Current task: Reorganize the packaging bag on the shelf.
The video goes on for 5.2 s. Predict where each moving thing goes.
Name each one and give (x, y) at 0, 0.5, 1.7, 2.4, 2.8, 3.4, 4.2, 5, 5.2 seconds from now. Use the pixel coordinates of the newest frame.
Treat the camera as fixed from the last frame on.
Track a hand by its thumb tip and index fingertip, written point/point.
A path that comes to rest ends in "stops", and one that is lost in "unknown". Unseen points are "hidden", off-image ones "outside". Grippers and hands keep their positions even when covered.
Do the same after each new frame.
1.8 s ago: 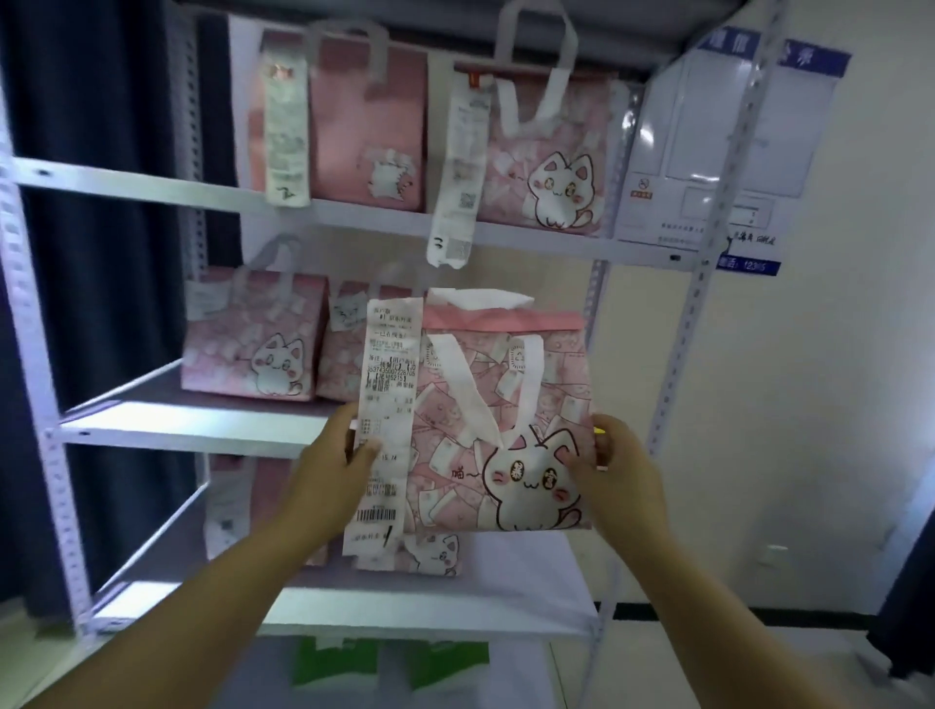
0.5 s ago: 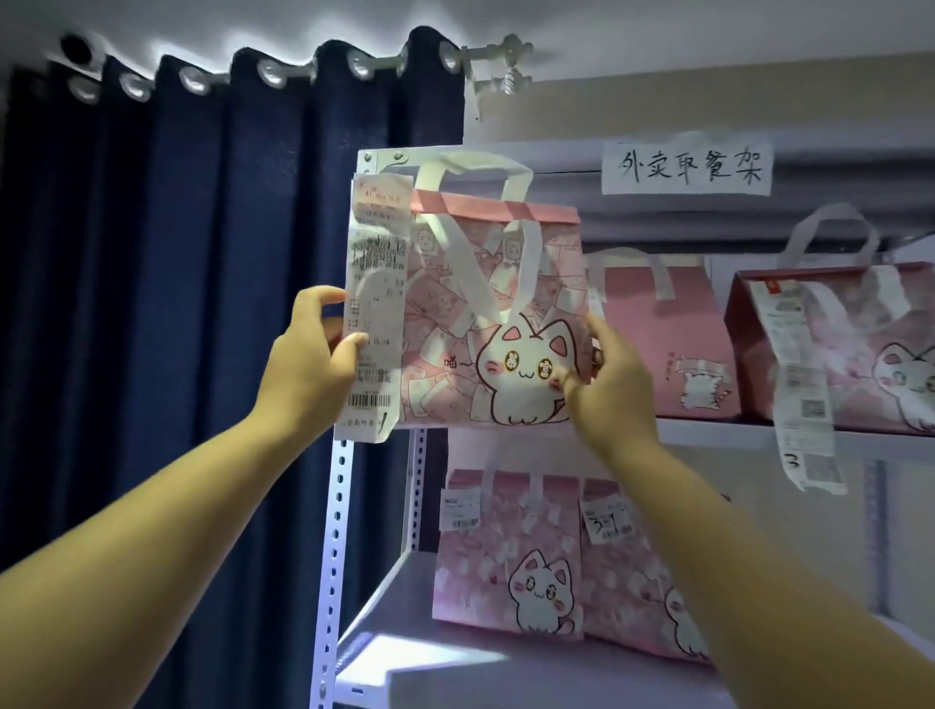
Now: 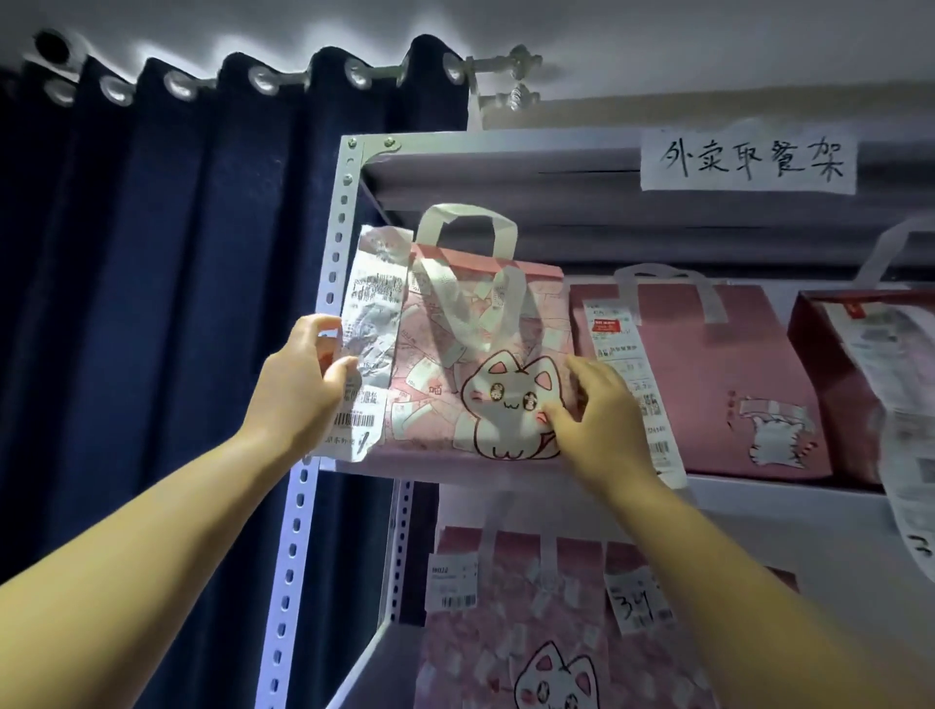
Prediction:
pink cat bag with long receipt marked 1: (467, 358) (476, 366) (451, 411) (451, 411) (451, 411) (451, 411) (451, 411) hidden hidden
pink cat bag labeled J8022: (514, 629) (514, 629) (514, 629) (514, 629) (514, 629) (513, 637) outside outside outside
left hand: (352, 353)/(343, 317) (375, 402)/(365, 378) (592, 700)/(572, 681) outside (460, 699)/(443, 679) (433, 693)/(424, 662) outside outside outside
right hand: (550, 401)/(561, 352) (539, 411)/(552, 367) outside outside outside outside/(593, 685) outside outside outside

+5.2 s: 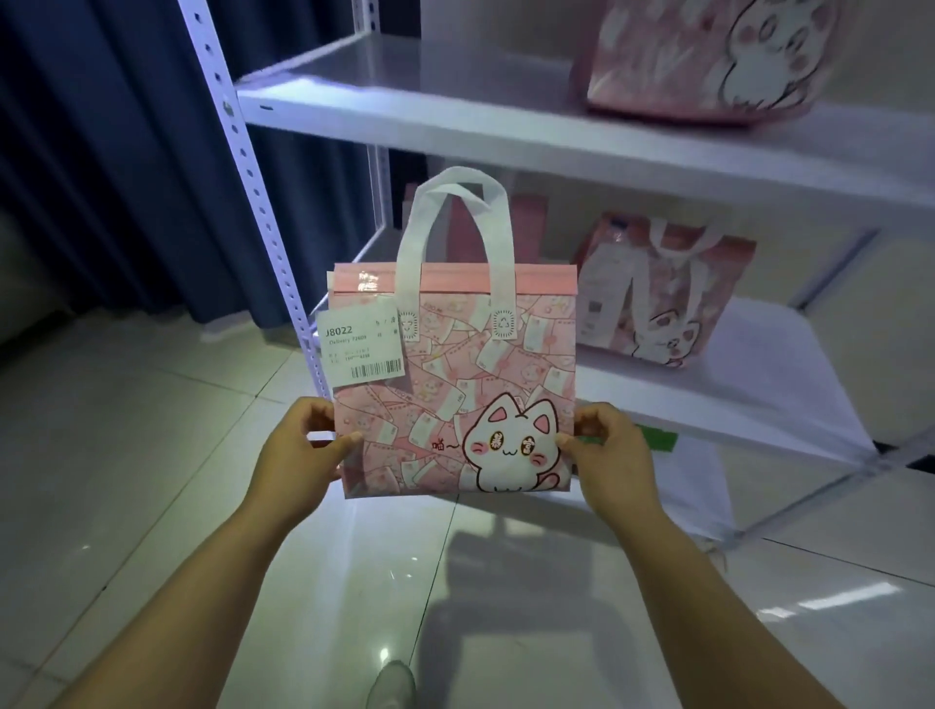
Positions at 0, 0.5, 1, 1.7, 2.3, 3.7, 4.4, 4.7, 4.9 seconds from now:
pink cat bag labeled J8022: (454, 380) (421, 458) (408, 465) (416, 420) (417, 402) stops
green pizza bag marked 14: hidden (533, 394) (533, 394) (533, 394) (533, 394) (531, 408) (535, 483) (515, 528) (498, 542)
left hand: (354, 427)/(342, 423) (359, 490)/(350, 492) (359, 492)/(352, 496) (372, 440)/(373, 439) (378, 424)/(372, 411) (493, 415)/(492, 397) (483, 488)/(484, 488) (457, 535)/(462, 534) (428, 555)/(432, 555)
right hand: (558, 435)/(564, 426) (488, 478)/(488, 477) (468, 474)/(467, 473) (465, 443)/(464, 432) (451, 437)/(462, 424) (564, 434)/(559, 434) (574, 519)/(565, 508) (572, 569)/(556, 554) (566, 585)/(549, 572)

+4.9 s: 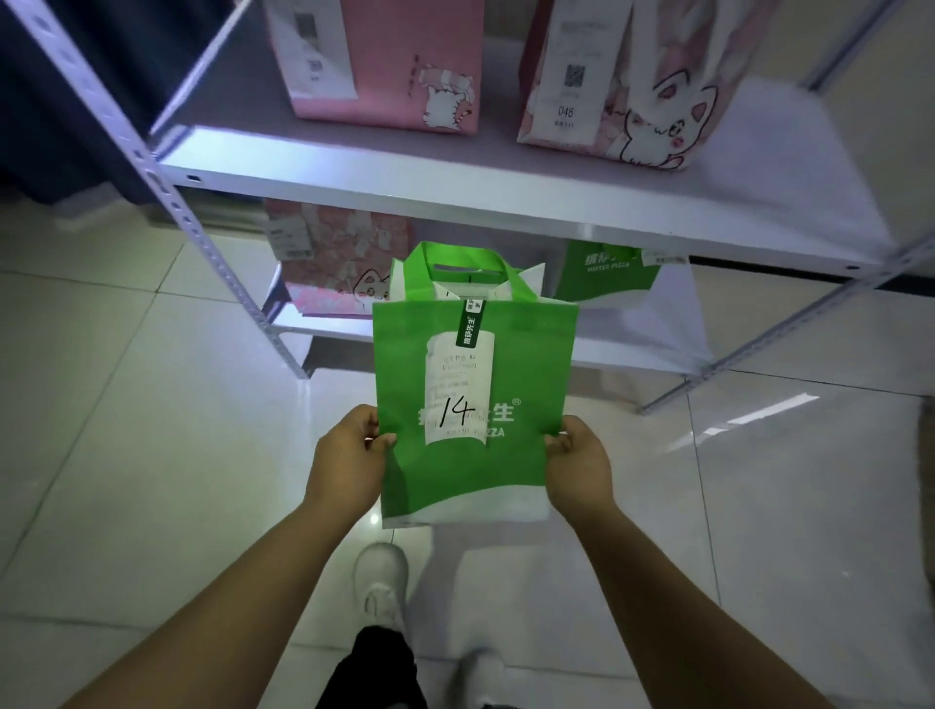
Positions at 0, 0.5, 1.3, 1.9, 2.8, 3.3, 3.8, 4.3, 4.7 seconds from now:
green pizza bag marked 14: (470, 406) (283, 391) hidden hidden hidden hidden hidden hidden hidden
left hand: (384, 434)/(389, 434) (72, 474)/(69, 471) unknown
right hand: (556, 441)/(536, 430) (514, 440)/(474, 433) unknown

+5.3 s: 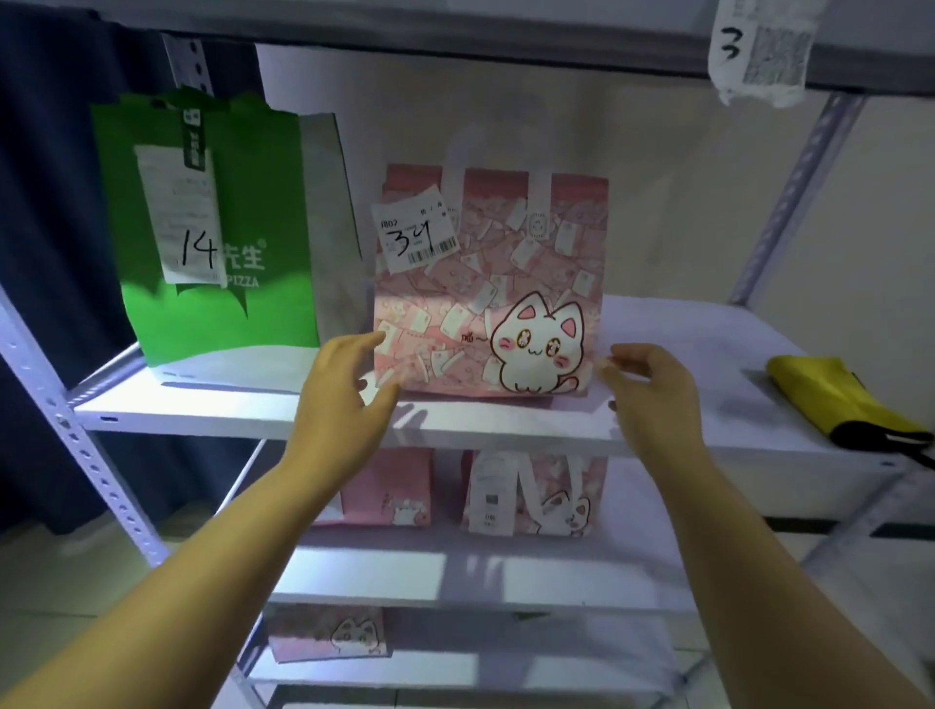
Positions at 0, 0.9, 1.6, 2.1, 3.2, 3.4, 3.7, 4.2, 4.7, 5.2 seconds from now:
pink cat bag with receipt 046: (533, 494) (533, 494) (535, 491) (559, 532) (765, 494) (834, 422) (836, 335) (741, 317) (729, 307) (733, 309)
left hand: (401, 372)/(384, 329) (456, 571)/(455, 560) (481, 516)/(471, 482) (481, 551)/(488, 546) (573, 572)/(593, 553) (646, 493)/(691, 494) (684, 385)/(713, 370) (658, 360)/(663, 338) (653, 360)/(626, 317) (614, 443)/(609, 419)
right hand: (601, 359)/(611, 344) (606, 586)/(602, 589) (582, 523)/(593, 497) (622, 559)/(618, 564) outside outside outside (823, 374)/(814, 379) (807, 358)/(804, 354) (796, 417)/(786, 411)

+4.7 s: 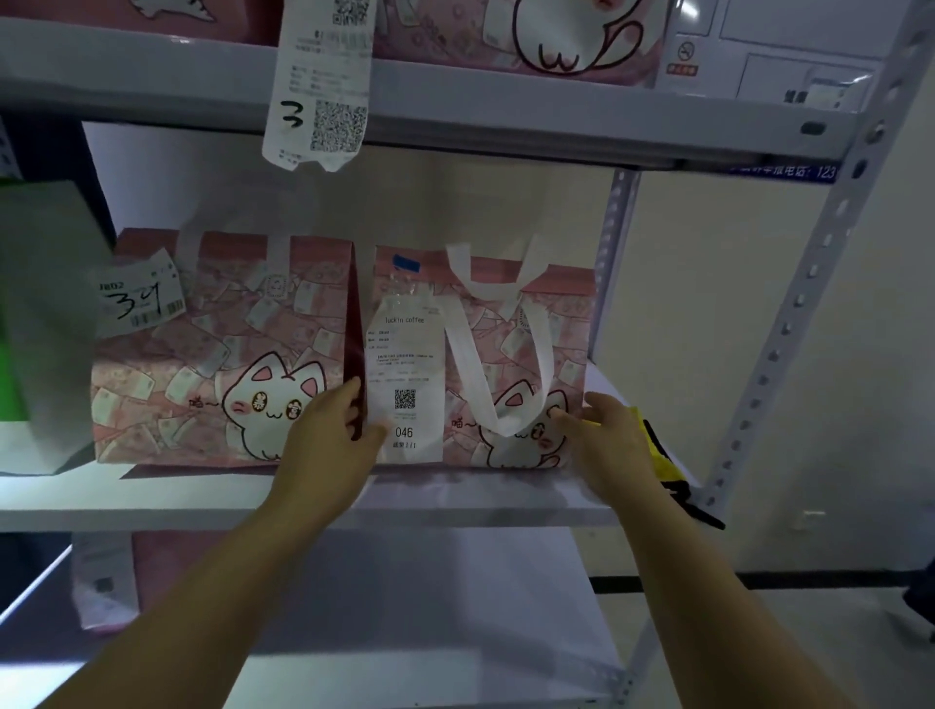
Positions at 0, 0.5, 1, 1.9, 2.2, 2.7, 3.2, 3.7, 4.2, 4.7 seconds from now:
pink cat bag with receipt 046: (479, 361) (449, 429) stops
plain pink bag with receipt 366: (146, 577) (146, 577) (146, 577) (146, 577) (146, 577) (146, 577) (137, 584) (68, 610) (91, 648) (91, 648)
left hand: (386, 419)/(368, 375) (263, 517)/(254, 489) outside outside (0, 705)/(3, 693) (93, 664)/(64, 619) (84, 663)/(74, 634) (5, 692)/(2, 658) outside outside
right hand: (553, 410)/(560, 405) (472, 475)/(472, 469) outside (163, 671)/(164, 672) (190, 653)/(192, 644) (211, 641)/(267, 598) (193, 650)/(223, 618) (136, 680)/(149, 650) outside outside

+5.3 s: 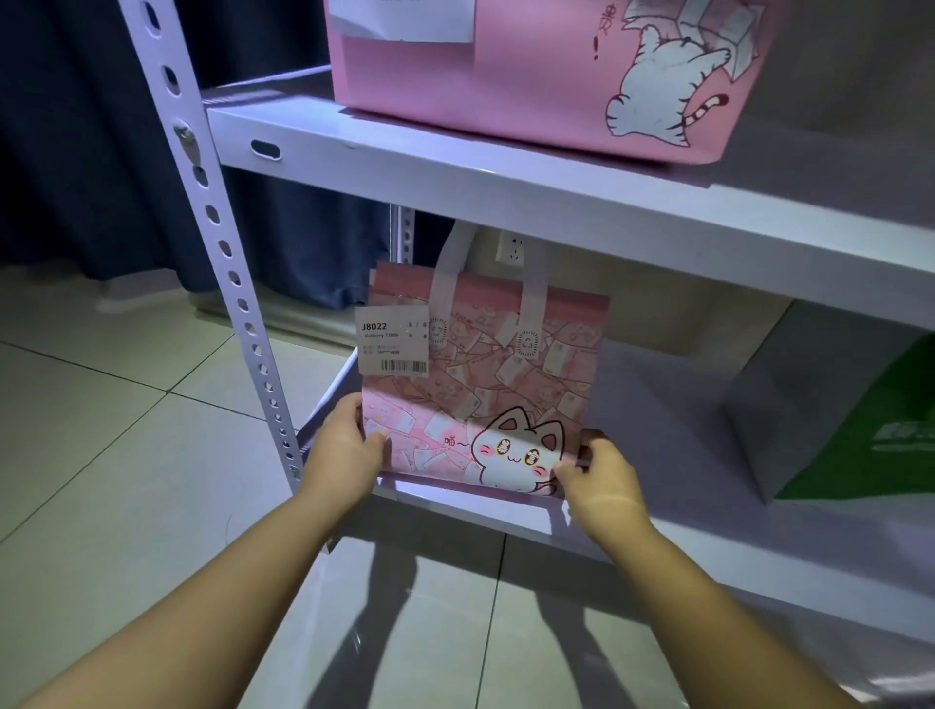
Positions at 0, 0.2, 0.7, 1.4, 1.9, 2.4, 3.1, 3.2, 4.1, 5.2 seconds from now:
pink cat bag labeled J8022: (479, 383) (497, 414) (476, 488) hidden hidden outside outside outside (621, 64) (621, 64)
green Mister Pizza bag with small label: (855, 417) (855, 417) (855, 417) (855, 417) (855, 417) (855, 417) (855, 417) (855, 417) (855, 417) (913, 438)
left hand: (380, 428)/(379, 404) (380, 456)/(382, 445) (303, 582)/(302, 574) unknown
right hand: (565, 463)/(564, 448) (598, 485)/(590, 467) (633, 576)/(629, 562) unknown

